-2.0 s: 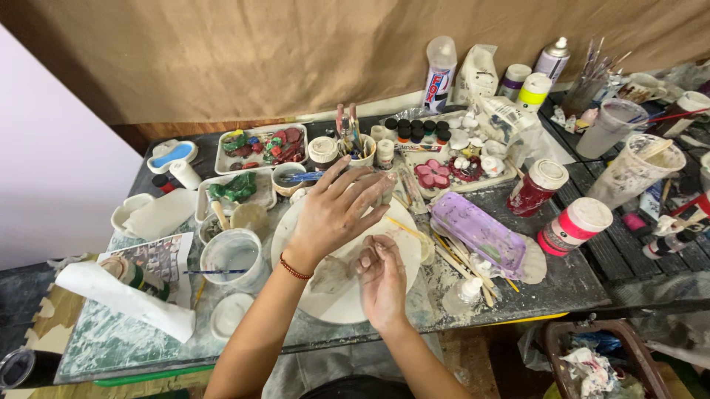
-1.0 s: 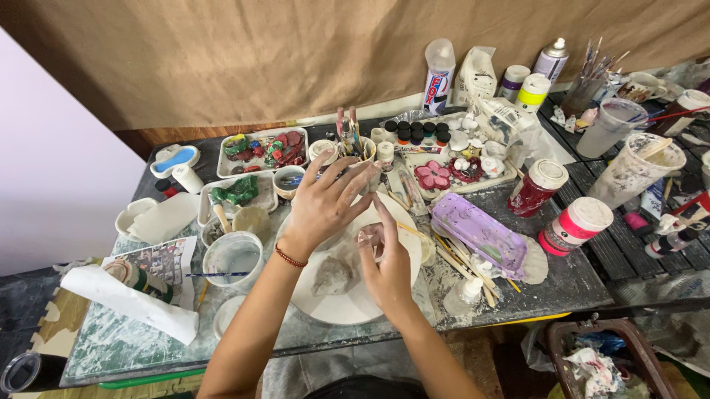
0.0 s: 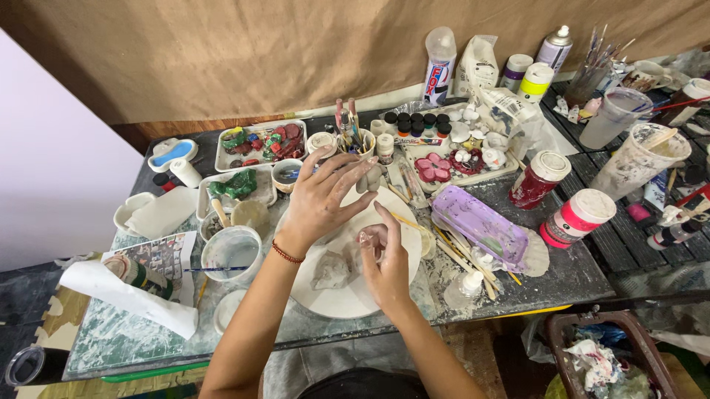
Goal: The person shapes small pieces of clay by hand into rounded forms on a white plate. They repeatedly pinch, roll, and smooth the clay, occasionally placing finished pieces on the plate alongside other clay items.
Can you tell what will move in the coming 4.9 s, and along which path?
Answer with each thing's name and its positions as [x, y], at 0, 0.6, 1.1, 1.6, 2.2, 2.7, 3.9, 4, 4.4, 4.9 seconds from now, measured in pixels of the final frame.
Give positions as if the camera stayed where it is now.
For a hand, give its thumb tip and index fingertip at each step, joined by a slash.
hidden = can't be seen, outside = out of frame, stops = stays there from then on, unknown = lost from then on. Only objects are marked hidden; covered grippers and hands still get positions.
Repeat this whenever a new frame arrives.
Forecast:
small gray clay figure: [369, 180] [368, 186] [370, 197] [370, 197] [365, 201] [367, 205] [373, 269] [376, 271] [382, 284] [382, 288]
left hand: [372, 193]/[370, 160] [371, 201]/[370, 169] [374, 214]/[366, 179] [368, 215]/[364, 181] [365, 218]/[363, 187] [365, 229]/[367, 191] [367, 279]/[365, 246] [369, 287]/[366, 252] [377, 303]/[360, 256] [376, 299]/[371, 273]
right hand: [359, 233]/[376, 198] [360, 236]/[364, 211] [389, 214]/[376, 204] [380, 207]/[375, 197] [367, 214]/[370, 199] [371, 216]/[372, 200] [377, 283]/[378, 251] [385, 292]/[384, 255] [397, 296]/[391, 277] [388, 302]/[389, 281]

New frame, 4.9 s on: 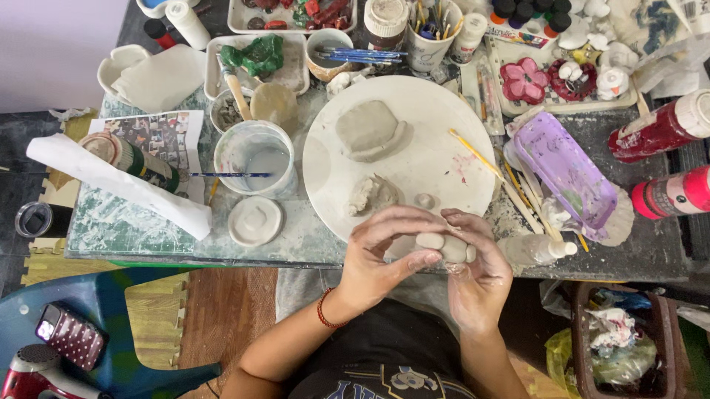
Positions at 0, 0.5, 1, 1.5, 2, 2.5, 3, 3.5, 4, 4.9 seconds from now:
small gray clay figure: [446, 247] [447, 245] [440, 239] [444, 243] [424, 248] [414, 241] [415, 245] stops
left hand: [436, 262]/[436, 228] [438, 267]/[432, 223] [430, 248]/[428, 227] [430, 265]/[431, 222] [414, 272]/[408, 228] [392, 239]/[380, 184] [387, 237]/[354, 165] [388, 235]/[356, 169] [377, 235]/[367, 195] [368, 224]/[361, 195]
right hand: [451, 266]/[454, 236] [456, 259]/[455, 232] [442, 255]/[452, 230] [459, 255]/[454, 234] [431, 266]/[441, 237] [423, 258]/[423, 231] [392, 243]/[385, 216] [390, 211]/[386, 200] [408, 216]/[405, 203] [401, 211]/[370, 190]

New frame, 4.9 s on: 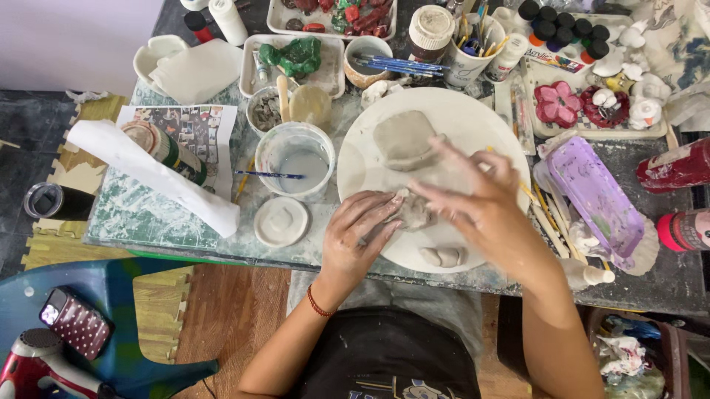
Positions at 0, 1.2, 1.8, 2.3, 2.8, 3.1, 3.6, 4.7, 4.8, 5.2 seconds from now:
small gray clay figure: [443, 256] [443, 256] [443, 256] [443, 256] [433, 241] [432, 245] [463, 265] [434, 242] [436, 245] [453, 240]
left hand: [400, 224]/[397, 195] [399, 224]/[396, 203] [446, 257]/[439, 222] [422, 258]/[421, 240] [414, 251]/[414, 238] [420, 254]/[419, 237] [437, 279]/[438, 258] [408, 261]/[402, 246] [411, 265]/[405, 250] [431, 281]/[426, 268]
right hand: [434, 214]/[407, 191] [428, 204]/[427, 195] [465, 241]/[449, 229] [438, 283]/[449, 244] [438, 257]/[442, 232] [438, 262]/[442, 238] [445, 273]/[455, 242] [426, 260]/[448, 235] [429, 267]/[450, 235] [446, 275]/[452, 252]

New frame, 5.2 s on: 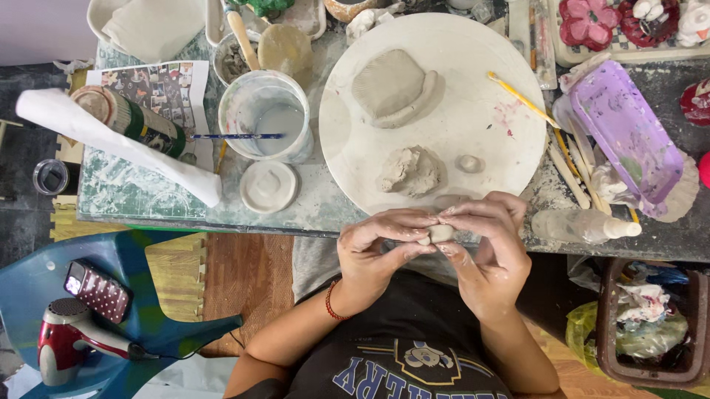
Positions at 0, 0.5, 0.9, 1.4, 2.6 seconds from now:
small oval clay piece: [440, 233] [465, 245] [457, 250] [463, 267] [477, 241]
small clear spray bottle: [582, 226] [582, 226] [582, 226] [582, 226] [534, 308]
left hand: [425, 250]/[418, 237] [432, 256]/[427, 242] [417, 241]/[404, 231] [433, 250]/[459, 279] [469, 232]/[489, 255]
right hand: [438, 246]/[447, 219] [485, 250]/[463, 227] [469, 262]/[469, 232] [469, 280]/[483, 260] [502, 299]/[541, 283]

